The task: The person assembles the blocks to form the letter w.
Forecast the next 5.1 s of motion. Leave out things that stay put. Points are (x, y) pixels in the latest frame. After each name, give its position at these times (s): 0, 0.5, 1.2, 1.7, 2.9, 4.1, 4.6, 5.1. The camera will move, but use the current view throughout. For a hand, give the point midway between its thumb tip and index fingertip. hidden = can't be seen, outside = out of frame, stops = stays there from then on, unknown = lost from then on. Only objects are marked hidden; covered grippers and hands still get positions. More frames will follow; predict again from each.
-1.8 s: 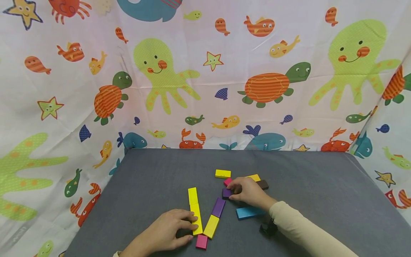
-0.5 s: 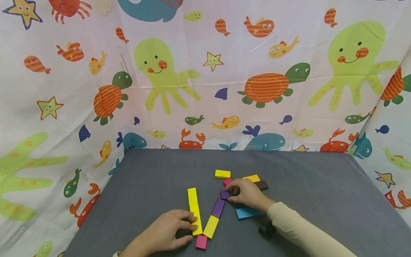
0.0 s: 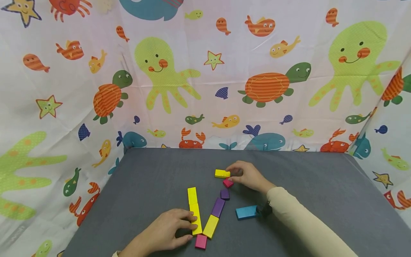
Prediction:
orange rectangular block: (251, 179) (250, 180) (251, 179) (251, 179) (244, 182) (234, 209) stops
long blue block: (250, 212) (250, 212) (250, 212) (250, 212) (250, 212) (251, 227) stops
right hand: (229, 175) (248, 169) (253, 181) (253, 182) (247, 182) (236, 206) stops

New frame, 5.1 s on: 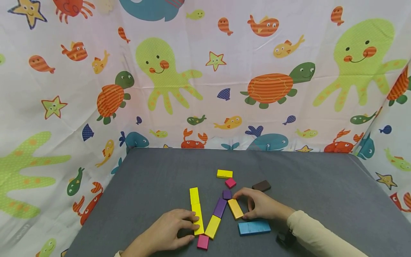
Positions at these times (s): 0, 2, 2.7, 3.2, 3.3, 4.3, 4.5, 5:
dark brown rectangular block: (261, 186) (261, 186) (262, 187) (261, 187) (261, 187) (255, 196) (254, 210) (248, 235)
long blue block: (254, 228) (254, 228) (254, 228) (254, 228) (254, 228) (254, 228) (254, 232) (247, 254)
right hand: (238, 206) (265, 188) (265, 189) (265, 189) (265, 189) (258, 197) (257, 210) (252, 231)

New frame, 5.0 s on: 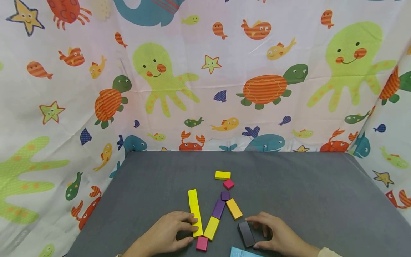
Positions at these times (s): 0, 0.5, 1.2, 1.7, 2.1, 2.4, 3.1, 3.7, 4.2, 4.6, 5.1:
right hand: (250, 230) (249, 225) (248, 224) (248, 226) (248, 230) (247, 230) (244, 201) (231, 182) (231, 184) (231, 184) (235, 182)

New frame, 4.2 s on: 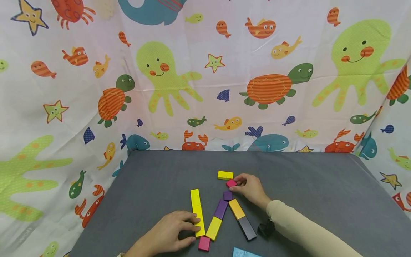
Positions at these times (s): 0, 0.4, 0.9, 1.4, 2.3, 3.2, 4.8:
small pink cube: (231, 184) (231, 184) (235, 183) (248, 189) (260, 244) stops
right hand: (234, 184) (234, 184) (237, 182) (251, 189) (264, 242) (264, 244) (262, 239)

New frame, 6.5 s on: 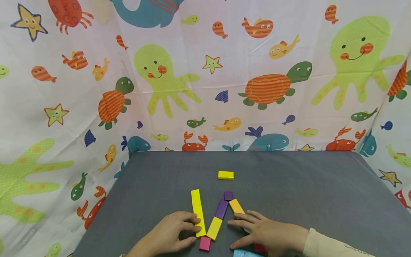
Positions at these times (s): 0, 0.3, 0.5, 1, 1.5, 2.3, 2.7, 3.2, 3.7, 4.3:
long blue block: (247, 254) (244, 255) (243, 249) (265, 227) (272, 216) (271, 218) (272, 218) (267, 221) (268, 223) (268, 224)
right hand: (244, 254) (240, 254) (241, 248) (262, 223) (271, 216) (273, 216) (273, 215) (269, 220) (270, 223) (270, 224)

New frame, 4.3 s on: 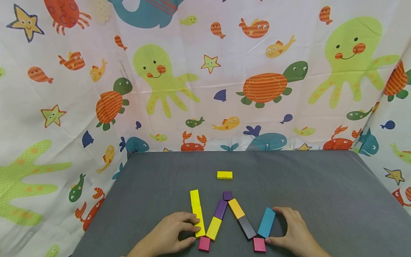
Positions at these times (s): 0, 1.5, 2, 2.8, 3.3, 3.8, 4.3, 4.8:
right hand: (269, 223) (268, 224) (268, 225) (265, 202) (235, 161) (226, 173) stops

